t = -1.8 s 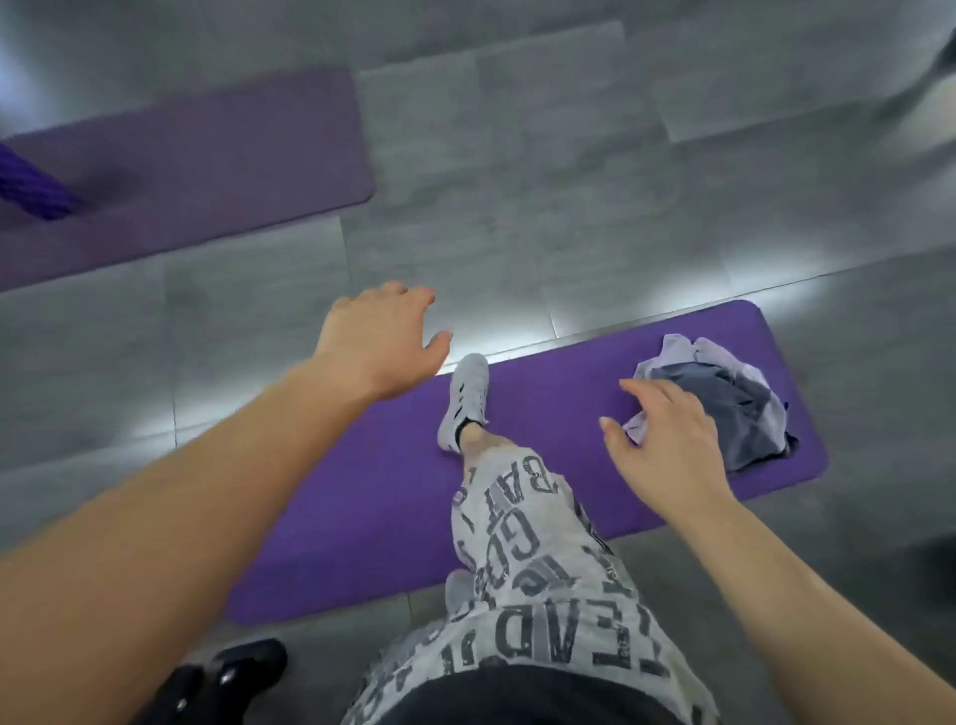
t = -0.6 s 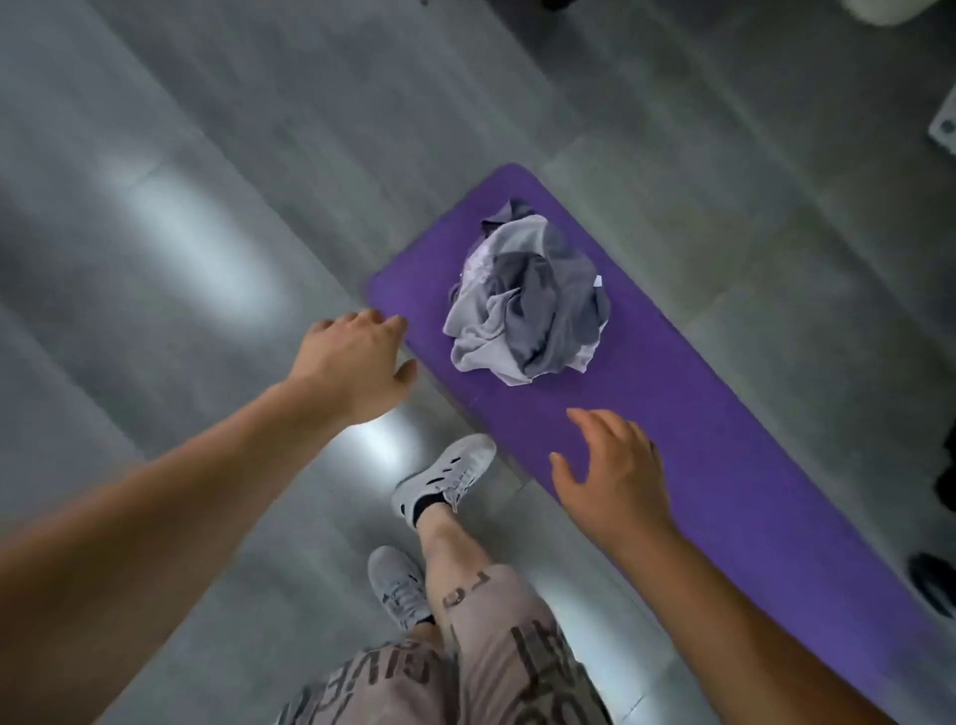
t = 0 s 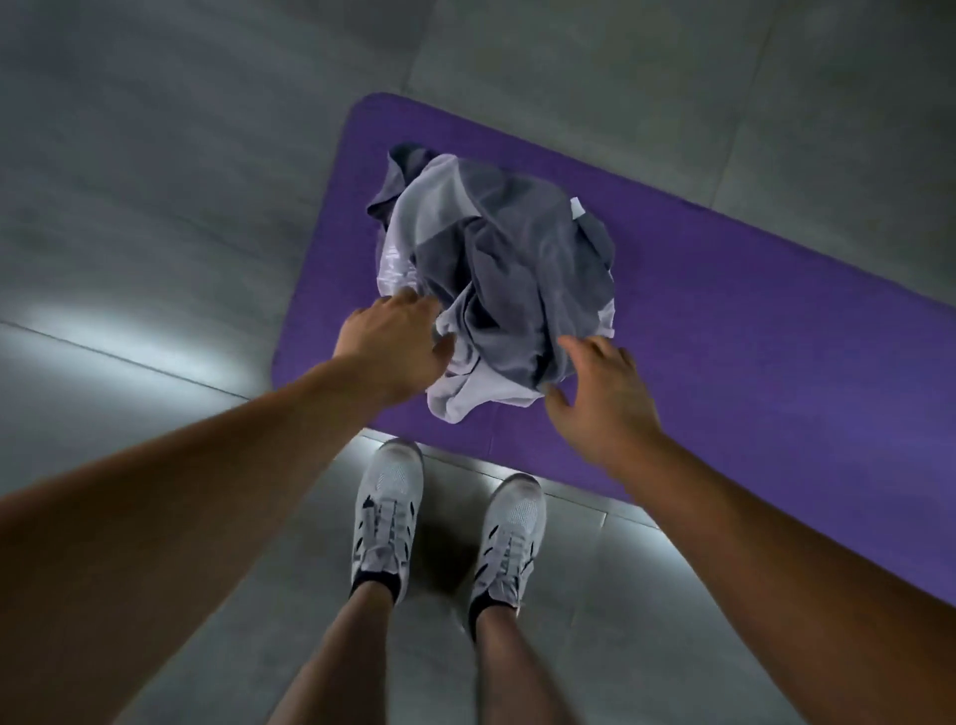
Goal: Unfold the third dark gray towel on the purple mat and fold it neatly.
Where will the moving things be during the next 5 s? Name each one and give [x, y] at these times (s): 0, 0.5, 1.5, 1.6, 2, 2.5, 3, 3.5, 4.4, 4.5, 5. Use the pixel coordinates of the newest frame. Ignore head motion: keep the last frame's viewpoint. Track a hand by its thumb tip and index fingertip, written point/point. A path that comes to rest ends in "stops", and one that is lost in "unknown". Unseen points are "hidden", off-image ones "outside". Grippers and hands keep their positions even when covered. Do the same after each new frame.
dark gray towel: [523, 277] [522, 271] outside outside [927, 468] [877, 459] [857, 470] [870, 491] [856, 491] [863, 491] [895, 519]
left hand: [453, 332]/[434, 309] [508, 276]/[500, 268] outside outside [908, 459]/[900, 449] [872, 457]/[841, 440] [829, 436]/[819, 448] [817, 468]/[817, 471] [816, 489]/[793, 493] [815, 463]/[788, 440] [848, 442]/[861, 457]
right hand: [548, 382]/[560, 335] [520, 295]/[529, 268] outside outside [938, 509]/[940, 484] [879, 480]/[879, 447] [871, 476]/[858, 441] [869, 475]/[852, 412] [807, 435]/[813, 431] [821, 436]/[828, 430] [875, 447]/[845, 428]

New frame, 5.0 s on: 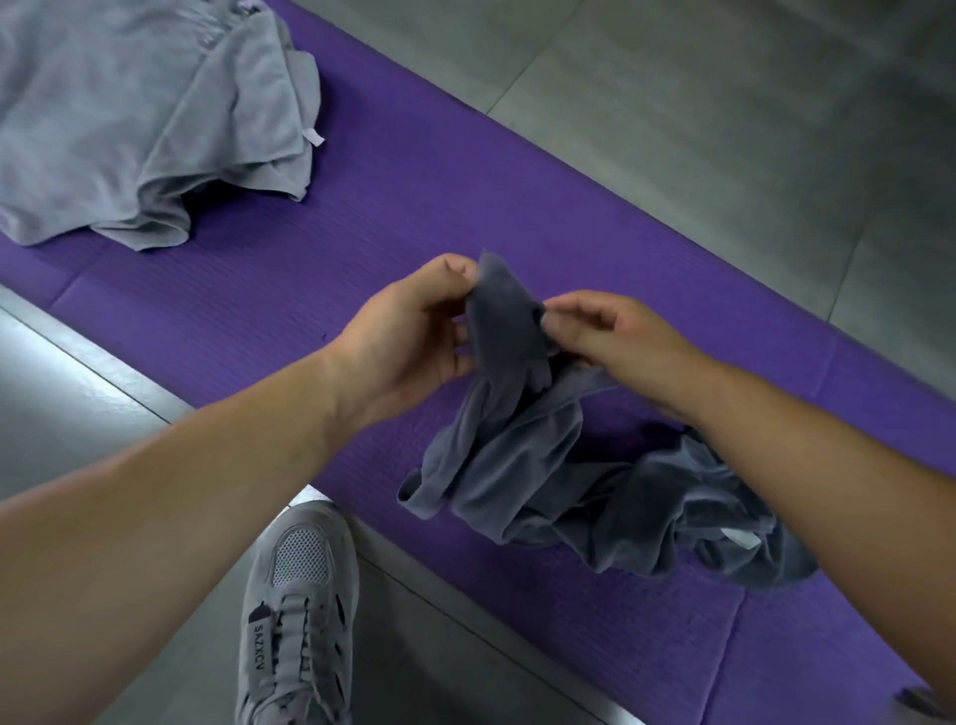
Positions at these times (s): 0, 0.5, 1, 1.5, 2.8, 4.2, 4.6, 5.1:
dark gray towel: [575, 478] [548, 458] [553, 460] [524, 489] [510, 465] [433, 348] [442, 348] [477, 363]
left hand: [480, 286]/[479, 297] [320, 326]/[327, 327] [407, 324]/[395, 307] [397, 380]/[393, 365] [303, 374]/[281, 371] [226, 353]/[223, 353] [241, 329]/[174, 297] [466, 241]/[482, 234]
right hand: [539, 320]/[530, 317] [579, 342]/[595, 359] [561, 312]/[579, 336] [512, 308]/[503, 320] [518, 276]/[514, 275] [440, 146]/[451, 165] [454, 153]/[473, 154] [498, 268]/[493, 266]

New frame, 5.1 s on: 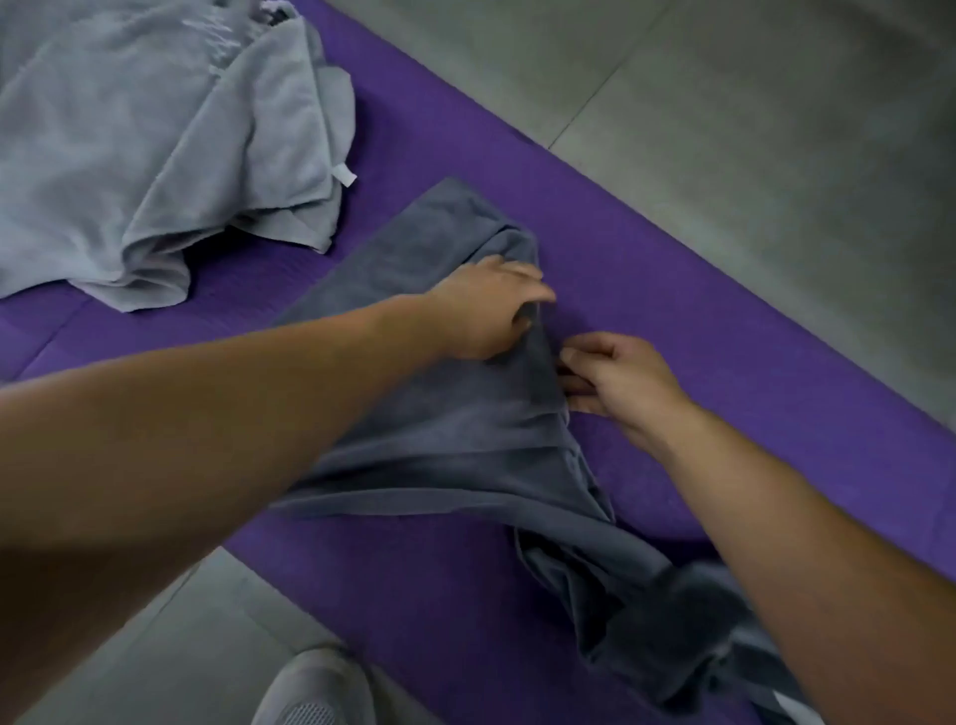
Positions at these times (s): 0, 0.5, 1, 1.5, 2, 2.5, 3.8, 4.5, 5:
dark gray towel: [530, 471] [512, 453] [569, 457] [613, 471] [671, 504] [672, 498] [926, 631] [855, 619] [851, 576]
left hand: [526, 321]/[542, 307] [531, 304]/[540, 268] [538, 336]/[541, 273] [543, 347]/[544, 289] [738, 421]/[734, 418] [660, 387]/[665, 387] outside outside outside/[926, 616]
right hand: [562, 354]/[555, 350] [542, 327]/[530, 346] [644, 378]/[623, 395] [743, 477]/[722, 440] [766, 493]/[762, 507] [899, 569]/[890, 567] outside outside outside

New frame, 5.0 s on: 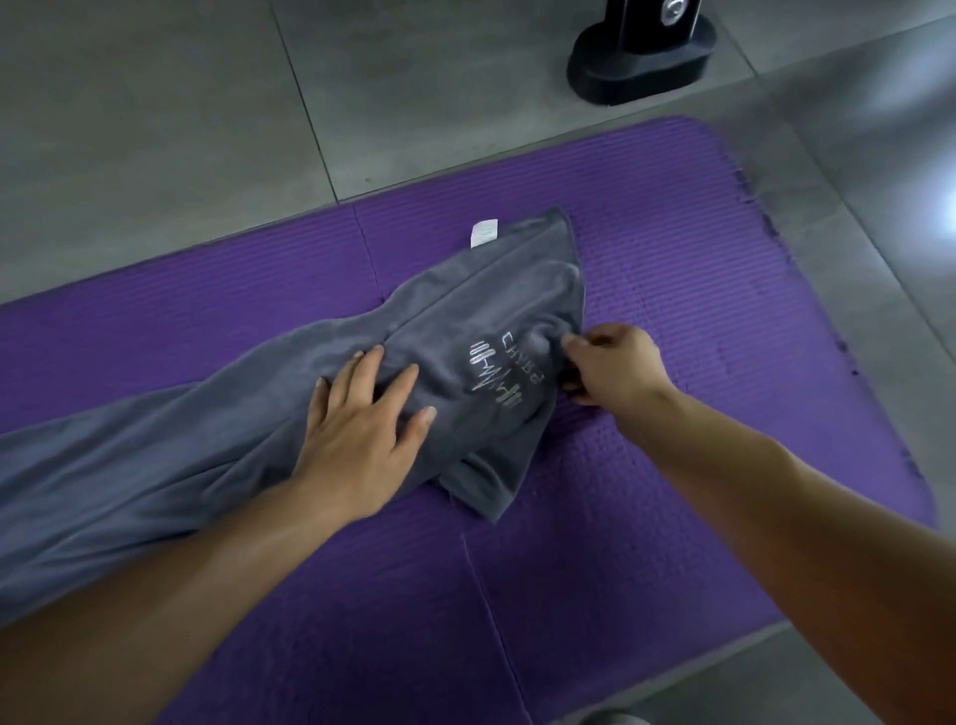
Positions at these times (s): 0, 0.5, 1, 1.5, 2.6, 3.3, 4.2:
dark gray towel: [276, 426] [380, 470] [406, 494] [413, 490] [383, 460] [385, 435] [241, 470]
left hand: [427, 406]/[411, 359] [458, 405]/[425, 351] [466, 406]/[428, 345] [471, 393]/[437, 331] [348, 297]/[338, 274] [296, 259]/[288, 260] outside/[86, 717]
right hand: [564, 336]/[567, 359] [642, 400]/[646, 433] [674, 436]/[710, 471] [738, 455]/[759, 491] [599, 323]/[592, 325] [560, 186]/[562, 186] [394, 620]/[391, 587]

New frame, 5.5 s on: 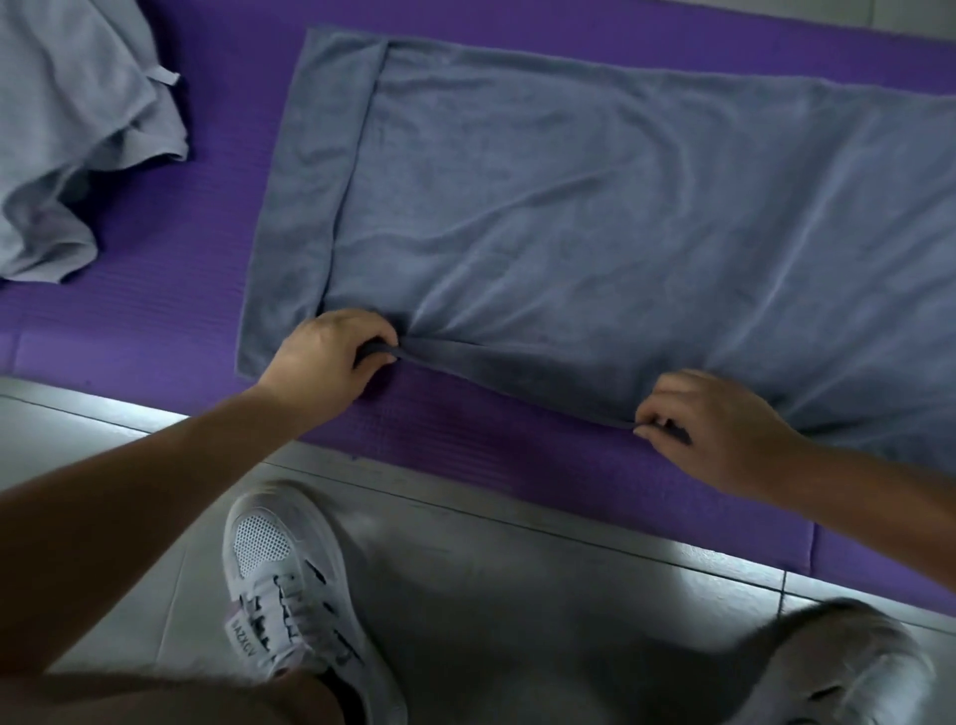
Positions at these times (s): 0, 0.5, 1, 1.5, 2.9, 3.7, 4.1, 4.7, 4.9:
dark gray towel: [642, 247] [576, 270] [483, 243] [451, 240] [802, 237] [832, 283] [867, 309] [803, 290] [806, 270]
left hand: [390, 353]/[389, 345] [271, 296]/[250, 288] [245, 332]/[217, 351] [238, 327]/[223, 339] outside/[939, 371] outside [630, 365]/[625, 367] [593, 381]/[591, 401] [585, 390]/[592, 411]
right hand: [640, 432]/[647, 435] [477, 199]/[471, 199] [301, 33]/[314, 14] [317, 34]/[311, 29] outside outside [827, 139]/[800, 139] [650, 63]/[653, 59] [646, 28]/[652, 36]

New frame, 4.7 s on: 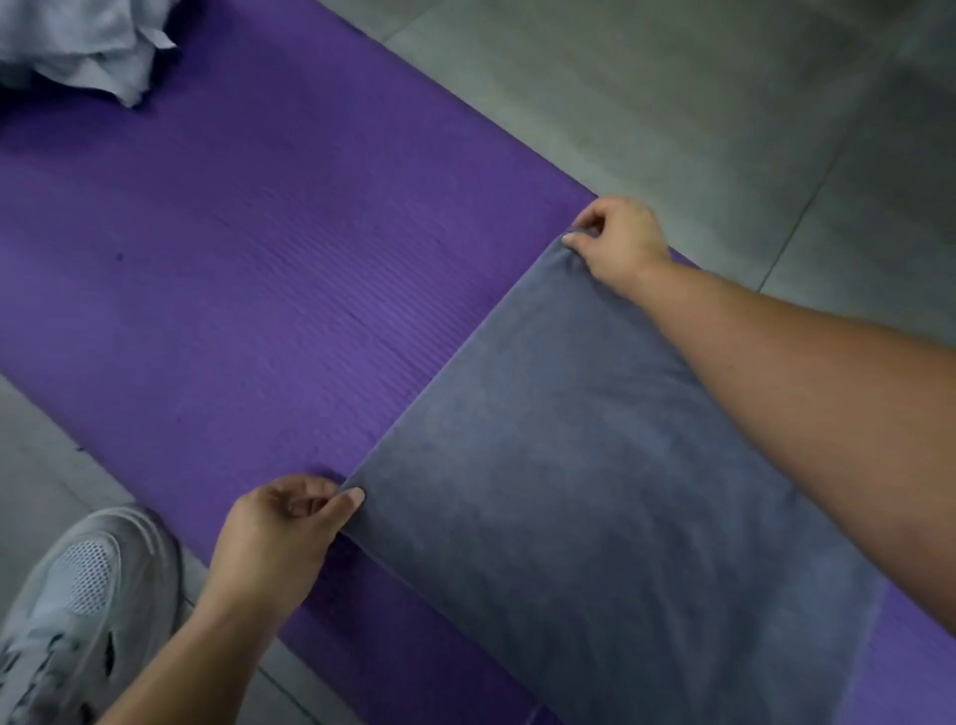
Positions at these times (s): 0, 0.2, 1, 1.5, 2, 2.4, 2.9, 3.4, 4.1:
dark gray towel: [612, 493] [619, 476] [593, 464] [553, 439] [524, 408] [604, 459] [609, 458] [616, 469] [616, 469]
left hand: [364, 486]/[350, 506] [355, 492]/[343, 517] [320, 474]/[315, 490] [276, 428]/[274, 444] [303, 444]/[286, 455] [611, 685]/[585, 679] outside/[617, 720] [539, 589]/[499, 499] [522, 544]/[485, 461]
right hand: [566, 235]/[571, 234] [572, 208]/[580, 217] [543, 195]/[555, 188] [530, 169]/[530, 176] [552, 124]/[555, 101] [771, 294]/[754, 261] [795, 367]/[759, 344] [669, 420]/[692, 368] [589, 315]/[586, 274]

